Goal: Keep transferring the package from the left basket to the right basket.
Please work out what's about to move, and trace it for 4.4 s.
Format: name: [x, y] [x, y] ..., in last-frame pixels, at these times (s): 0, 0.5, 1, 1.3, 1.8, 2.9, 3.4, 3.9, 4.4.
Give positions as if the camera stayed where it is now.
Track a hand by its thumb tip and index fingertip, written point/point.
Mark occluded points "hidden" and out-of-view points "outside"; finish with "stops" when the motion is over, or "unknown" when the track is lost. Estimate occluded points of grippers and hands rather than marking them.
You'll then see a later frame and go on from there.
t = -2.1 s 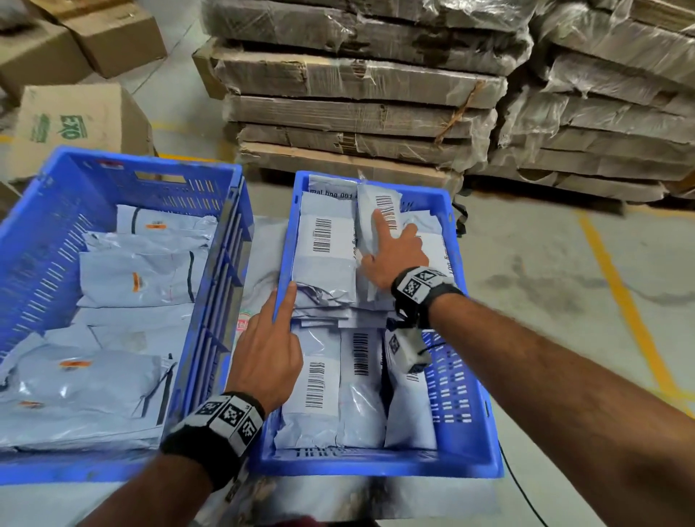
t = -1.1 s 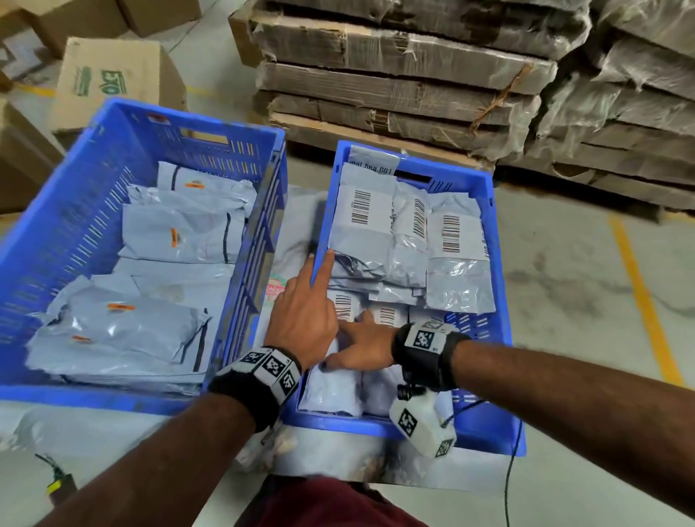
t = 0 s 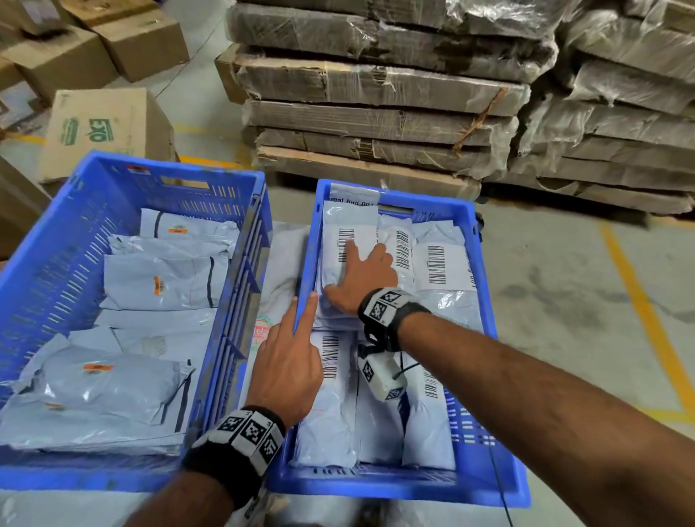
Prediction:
grey barcode mailer: [347, 252] [349, 254] [389, 399] [377, 391] [378, 403] [381, 410] stops
grey barcode mailer: [445, 276] [445, 276] [445, 276] [445, 276] [445, 276] [439, 275] [435, 279] [440, 269] [441, 398]
right hand: [326, 288]/[353, 241] [344, 281]/[354, 241] [411, 431]/[400, 360] [385, 410]/[391, 355] [355, 432]/[333, 360] [403, 300]/[428, 253] [400, 308]/[430, 251] [424, 278]/[447, 241] [421, 400]/[442, 345]

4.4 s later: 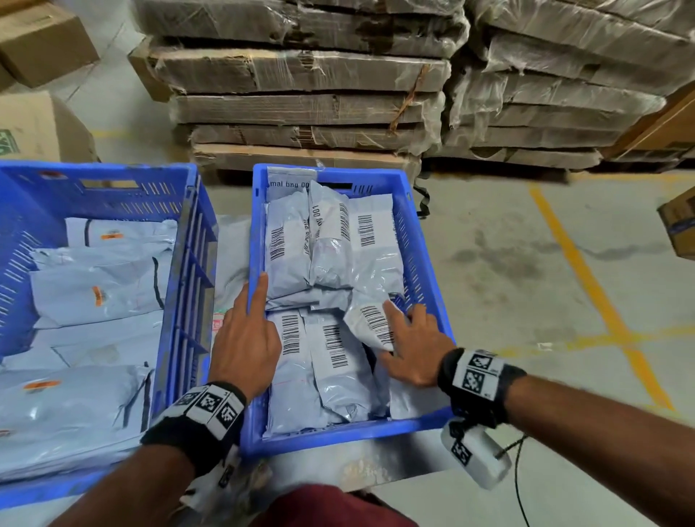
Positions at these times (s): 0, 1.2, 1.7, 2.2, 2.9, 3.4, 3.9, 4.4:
grey barcode mailer: [386, 339] [386, 366] [381, 346] stops
grey barcode mailer: [330, 236] [330, 236] [332, 229] [332, 335] [293, 359] stops
grey barcode mailer: [375, 243] [375, 243] [375, 243] [375, 243] [375, 243] [368, 240] [360, 242] [343, 350]
right hand: [378, 353]/[391, 302] [367, 335]/[378, 322] [313, 245]/[347, 213] [324, 342]/[342, 279] [289, 413]/[274, 331] [347, 273]/[363, 241] [348, 270]/[372, 234] [332, 410]/[346, 332]

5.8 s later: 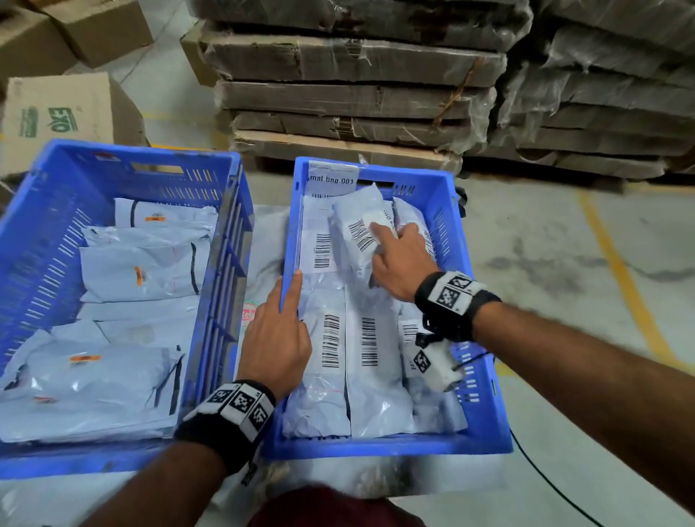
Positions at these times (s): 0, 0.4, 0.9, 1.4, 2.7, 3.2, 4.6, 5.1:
grey barcode mailer: [365, 231] [399, 303] [415, 349] [422, 366] [426, 347] stops
left hand: [295, 320]/[295, 271] [295, 320]/[295, 273] [295, 319]/[294, 271] [296, 319]/[295, 271] [296, 322]/[295, 274] [320, 337]/[293, 286] outside outside
right hand: [377, 256]/[374, 227] [385, 335]/[416, 296] [407, 364]/[431, 325] [392, 353]/[375, 297] [313, 373]/[324, 298] [390, 324]/[404, 265] [72, 298]/[83, 236] [148, 278]/[125, 235]

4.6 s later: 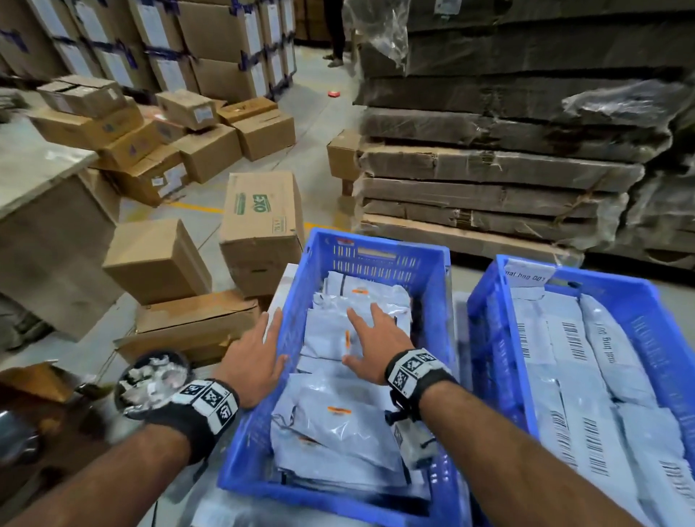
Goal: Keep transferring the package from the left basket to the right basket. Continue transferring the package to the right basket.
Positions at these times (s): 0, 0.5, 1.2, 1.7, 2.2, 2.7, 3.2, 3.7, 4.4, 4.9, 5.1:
grey mailer with orange sticker: [367, 291] [367, 291] [367, 291] [367, 291] [367, 291] [357, 305] [350, 324] [342, 346] [372, 323] [346, 324] [365, 314]
grey mailer with orange sticker: hidden hidden hidden hidden hidden hidden [319, 311] [335, 320] [399, 308] [396, 323] [396, 323]
grey mailer with orange sticker: [342, 335] [342, 335] [339, 350] [329, 376] [330, 364] stops
grey mailer with orange sticker: [350, 305] [350, 305] [343, 320] [337, 357] hidden hidden hidden hidden hidden hidden hidden
left hand: [286, 353]/[275, 313] [283, 348]/[277, 311] [283, 348]/[278, 310] [281, 353]/[280, 307] [289, 339]/[289, 296] [289, 342]/[293, 295] stops
right hand: [345, 356]/[351, 306] [364, 343]/[349, 305] [358, 349]/[342, 321] [348, 383]/[341, 359] [362, 341]/[358, 316] [360, 327]/[352, 288] [352, 350]/[353, 313] [342, 374]/[347, 336] [370, 351]/[386, 312] [337, 339]/[364, 311] [345, 310]/[386, 299]

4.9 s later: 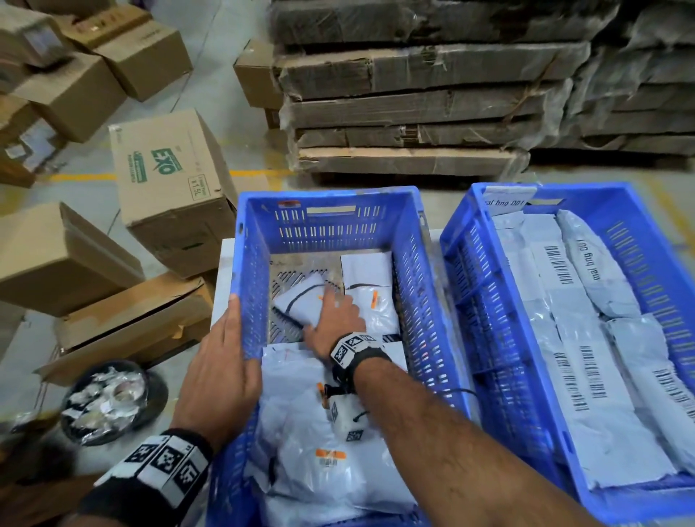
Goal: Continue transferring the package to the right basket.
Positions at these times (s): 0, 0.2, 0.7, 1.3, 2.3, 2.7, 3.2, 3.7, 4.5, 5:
grey mailer with orange sticker: [313, 304] [333, 287] [299, 291] [290, 295] stops
grey mailer with orange sticker: [306, 380] [306, 380] [306, 380] [306, 380] [313, 387] [314, 383] [320, 369] [331, 297] [334, 285] [329, 293]
right hand: [307, 326]/[331, 283] [309, 289]/[353, 262] [281, 324]/[294, 279] [341, 328]/[337, 295] [324, 370]/[294, 345] [341, 407]/[290, 377] [333, 373]/[305, 345] [320, 297]/[338, 267] [316, 300]/[327, 270] [329, 340]/[315, 319]

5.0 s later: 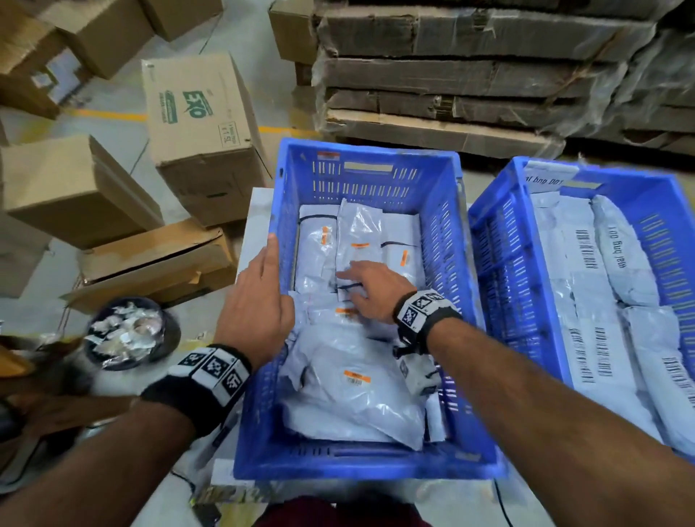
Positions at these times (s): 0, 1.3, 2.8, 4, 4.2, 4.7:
grey mailer with orange sticker: [347, 315] [346, 317] [404, 243] [407, 249] stops
grey mailer with orange sticker: [358, 385] [358, 385] [358, 385] [342, 345] [341, 321] [361, 227]
right hand: [354, 292]/[341, 272] [349, 340]/[325, 309] [381, 272]/[397, 227] [353, 379]/[325, 328] [350, 349]/[331, 300] [347, 251]/[363, 213]

